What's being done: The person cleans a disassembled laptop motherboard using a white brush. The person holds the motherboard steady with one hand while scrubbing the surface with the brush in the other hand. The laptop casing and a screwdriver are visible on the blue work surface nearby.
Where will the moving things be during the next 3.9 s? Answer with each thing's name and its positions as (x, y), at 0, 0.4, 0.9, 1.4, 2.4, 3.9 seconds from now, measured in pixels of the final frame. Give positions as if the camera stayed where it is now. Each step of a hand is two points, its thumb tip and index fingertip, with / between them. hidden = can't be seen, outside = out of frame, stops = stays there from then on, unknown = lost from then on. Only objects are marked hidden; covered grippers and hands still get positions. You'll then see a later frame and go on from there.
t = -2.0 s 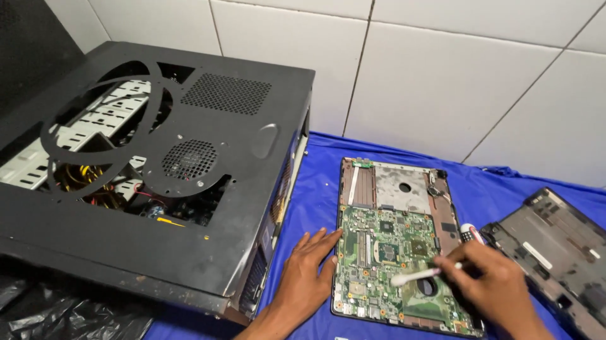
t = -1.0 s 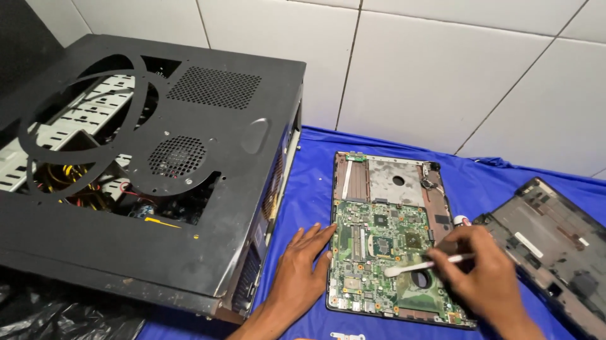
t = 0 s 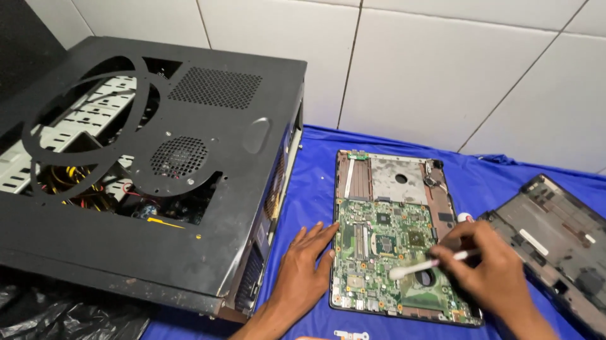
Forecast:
right hand: (437, 254)/(452, 242) (439, 253)/(451, 243) (434, 269)/(448, 257) (438, 263)/(454, 262) stops

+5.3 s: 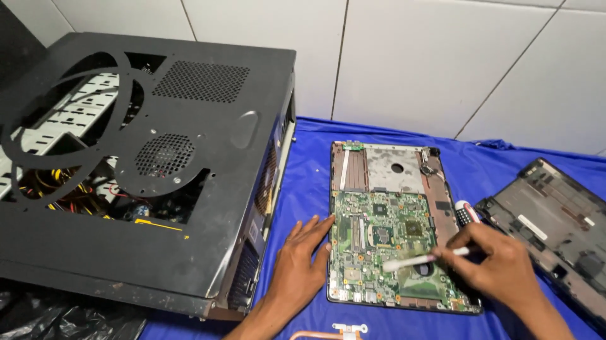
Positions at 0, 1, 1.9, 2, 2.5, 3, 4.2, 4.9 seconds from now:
white toothbrush: (427, 259) (427, 260) (433, 242) (434, 239) (442, 236) (434, 231) (413, 232) (427, 217)
right hand: (438, 253)/(456, 252) (441, 253)/(456, 250) (446, 242)/(462, 243) (448, 243)/(461, 242) (451, 243)/(461, 235) (444, 240)/(455, 235) (408, 261)/(419, 260) (422, 247)/(433, 246)

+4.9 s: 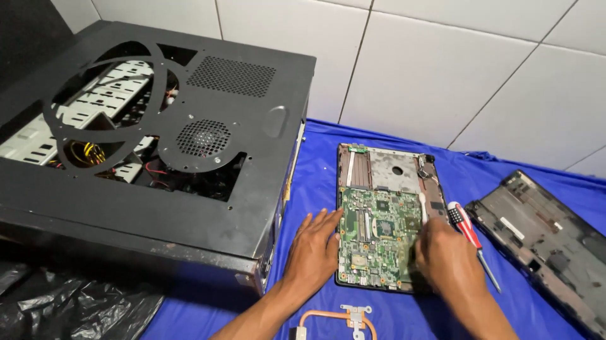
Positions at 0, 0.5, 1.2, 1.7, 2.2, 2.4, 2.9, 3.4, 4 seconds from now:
white toothbrush: (425, 216) (389, 217) (399, 193) (400, 194) (398, 194) (387, 197) (392, 214) (450, 203) (482, 202)
left hand: (334, 237)/(341, 209) (336, 237)/(342, 209) (337, 236)/(343, 209) (335, 236)/(342, 209) (336, 235)/(342, 209) (336, 235)/(342, 209) (336, 236)/(342, 209) (335, 237)/(340, 209) (314, 336)/(310, 305)
right hand: (419, 242)/(429, 242) (406, 233)/(397, 222) (419, 201)/(405, 192) (419, 202)/(406, 192) (420, 203)/(408, 194) (413, 205)/(401, 197) (416, 217)/(403, 212) (467, 217)/(462, 206) (488, 216)/(494, 202)

